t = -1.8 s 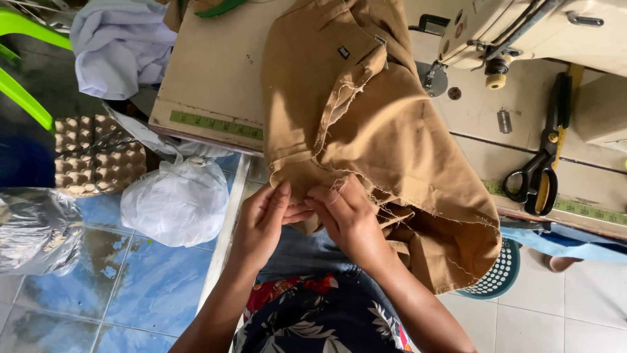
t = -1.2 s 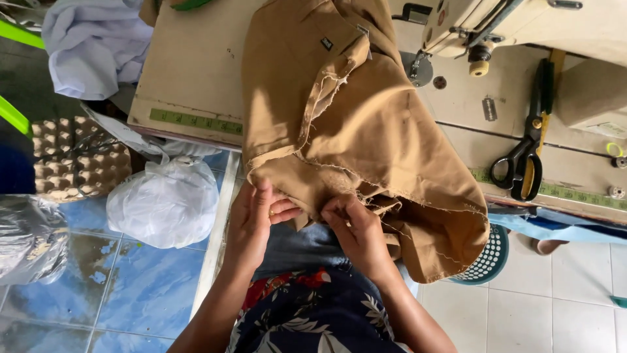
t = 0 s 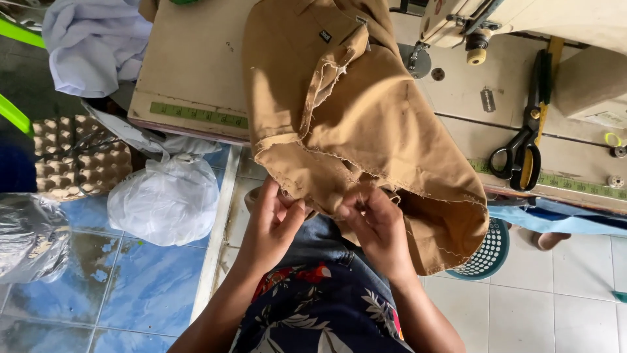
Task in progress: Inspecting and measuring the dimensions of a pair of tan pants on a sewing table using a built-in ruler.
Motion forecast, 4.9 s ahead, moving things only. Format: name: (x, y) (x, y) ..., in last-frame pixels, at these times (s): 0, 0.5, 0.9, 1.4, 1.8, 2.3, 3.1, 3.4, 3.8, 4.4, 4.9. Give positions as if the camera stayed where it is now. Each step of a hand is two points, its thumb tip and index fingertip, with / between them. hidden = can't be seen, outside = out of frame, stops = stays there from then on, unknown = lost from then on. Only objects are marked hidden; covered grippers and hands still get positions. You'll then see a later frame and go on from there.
tan pants: (357, 123) (359, 123) (360, 123) (362, 122) (362, 122) (356, 123) (353, 126) (356, 126) (356, 126) (380, 93) (376, 101)
left hand: (308, 206)/(302, 172) (314, 203)/(306, 197) (316, 208)/(319, 212) (323, 211)/(328, 209) (320, 208)/(330, 202) (309, 202)/(317, 203) (289, 203)/(300, 192) (282, 199)/(291, 198) (291, 173)/(297, 171) (380, 60)/(386, 62) (400, 106)/(390, 117)
right hand: (341, 209)/(343, 206) (318, 192)/(332, 190) (337, 188)/(341, 190) (331, 207)/(331, 205) (370, 195)/(361, 204) (384, 194)/(388, 187) (401, 198)/(399, 193) (352, 219)/(353, 215) (351, 208)/(353, 226) (469, 164)/(475, 168) (420, 164)/(422, 165)

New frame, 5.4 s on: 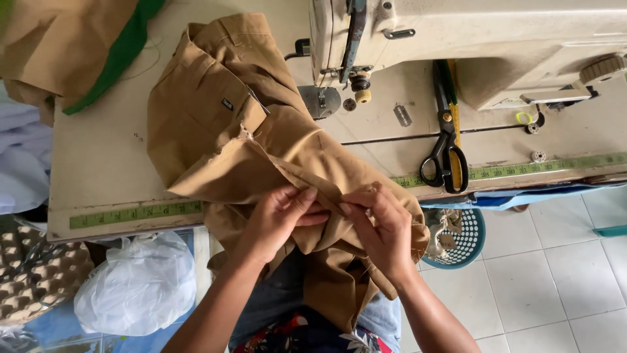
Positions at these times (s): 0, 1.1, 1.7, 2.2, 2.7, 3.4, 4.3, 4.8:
tan pants: (279, 165) (287, 171) (303, 187) (316, 204) (302, 214) (283, 184) (282, 155) (278, 147)
bunch of loose tan threads: hidden hidden hidden hidden hidden hidden (379, 209) (467, 214)
left hand: (318, 190)/(326, 193) (283, 176)/(293, 171) (355, 261)/(358, 274) (308, 254)/(319, 248) (239, 217)/(246, 214) (282, 187)/(290, 183) (346, 200)/(346, 206) (336, 203)/(346, 195)

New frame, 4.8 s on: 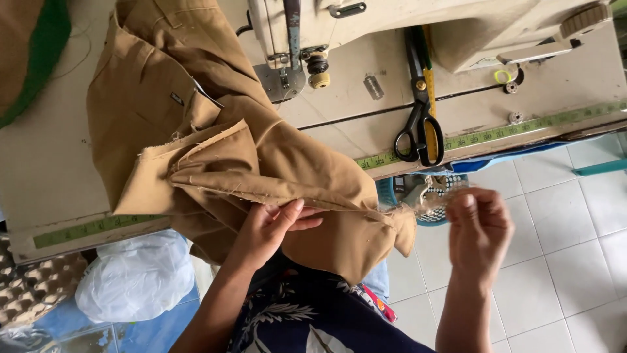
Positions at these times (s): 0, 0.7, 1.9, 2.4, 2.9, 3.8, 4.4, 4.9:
tan pants: (235, 152) (240, 155) (251, 143) (247, 147) (242, 149) (258, 156) (247, 156) (252, 160)
bunch of loose tan threads: (438, 201) hidden (448, 173) (533, 205) (607, 233) hidden hidden hidden
left hand: (303, 205)/(315, 192) (278, 198)/(291, 194) (334, 200)/(332, 192) (307, 202)/(308, 193) (309, 201)/(306, 200) (333, 205)/(338, 206) (313, 206)/(318, 206) (371, 255)/(356, 243)
right hand: (472, 195)/(463, 199) (356, 208)/(358, 207) (465, 163)/(445, 179) (370, 185)/(363, 187) outside (345, 206)/(354, 229) (355, 253)/(359, 247) (368, 250)/(366, 249)

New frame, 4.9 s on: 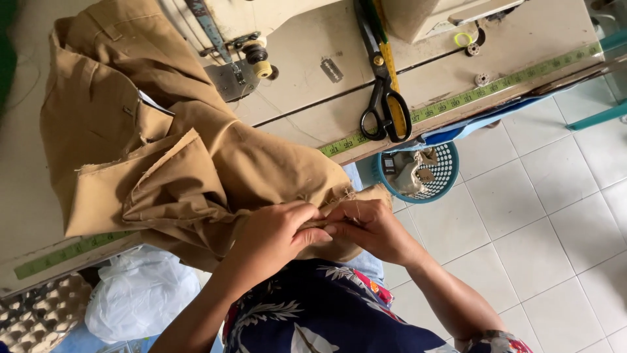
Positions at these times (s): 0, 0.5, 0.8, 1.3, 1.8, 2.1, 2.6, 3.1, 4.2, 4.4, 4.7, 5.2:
tan pants: (191, 155) (195, 152) (194, 152) (190, 149) (189, 153) (188, 151) (192, 153) (201, 157) (199, 158) (201, 158) (199, 160) (209, 165)
bunch of loose tan threads: hidden hidden hidden (469, 155) (330, 183) (400, 169) (582, 224) hidden (520, 208) (501, 199) (470, 185) (412, 159)
left hand: (328, 233)/(315, 224) (322, 218)/(323, 219) (316, 221)/(319, 221) (307, 221)/(309, 213) (298, 213)/(306, 216) (289, 212)/(299, 213) (289, 247)/(297, 235) (294, 243)/(304, 231) (284, 268)/(284, 273) (296, 242)/(295, 231) (289, 201)/(287, 200) (190, 144)/(183, 175)
right hand: (327, 228)/(326, 228) (342, 186)/(327, 190) (329, 219)/(324, 215) (504, 147)/(494, 158) (316, 206)/(320, 202) (422, 159)/(421, 173) (609, 220)/(611, 223) (349, 241)/(340, 240) (552, 208)/(548, 210) (497, 191)/(488, 209) (322, 205)/(335, 188) (397, 175)/(394, 182)

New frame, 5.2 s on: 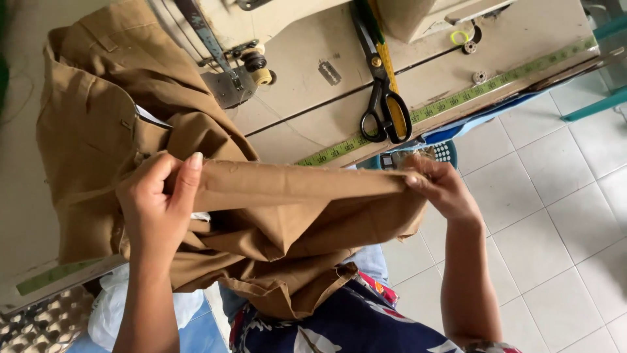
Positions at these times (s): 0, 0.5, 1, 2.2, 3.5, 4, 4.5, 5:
tan pants: (216, 176) (196, 179) (173, 181) (206, 172) (224, 182) (203, 175) (187, 183) (183, 198)
bunch of loose tan threads: (416, 162) (372, 121) hidden (508, 191) hidden hidden hidden hidden
left hand: (196, 157)/(190, 188) (172, 162)/(174, 193) (185, 166)/(184, 189) (218, 160)/(216, 146) (317, 160)/(318, 163) (149, 138)/(158, 145) (39, 145)/(57, 151) (108, 257)/(123, 227)
right hand: (403, 179)/(400, 185) (355, 129)/(354, 130) (224, 136)/(224, 144) (527, 176)/(525, 167) (392, 184)/(390, 179) (397, 204)/(395, 205) (418, 185)/(409, 183) (530, 179)/(522, 175)

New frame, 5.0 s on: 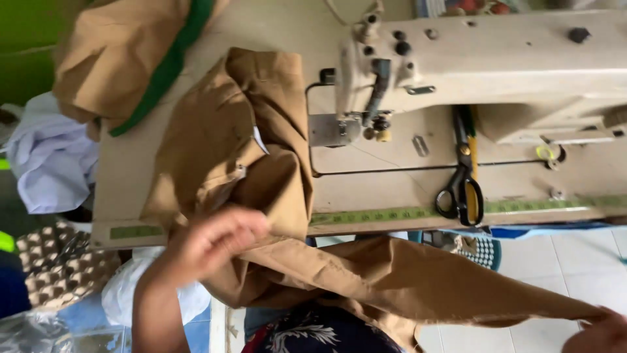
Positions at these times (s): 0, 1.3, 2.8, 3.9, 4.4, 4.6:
tan pants: (269, 211) (228, 195) (307, 201) (279, 192) (295, 184) (300, 184)
razor blade: (420, 146) (420, 146) (420, 146) hidden hidden (402, 159)
left hand: (247, 241)/(262, 222) (127, 114)/(123, 94) (214, 193)/(202, 197) (195, 179)/(197, 191) (197, 185)/(206, 178) (201, 186)/(208, 177)
right hand: (593, 315)/(583, 307) (248, 319)/(252, 278) (522, 189)/(518, 183) (405, 151)/(420, 151) (404, 151)/(410, 147) (406, 158)/(404, 152)

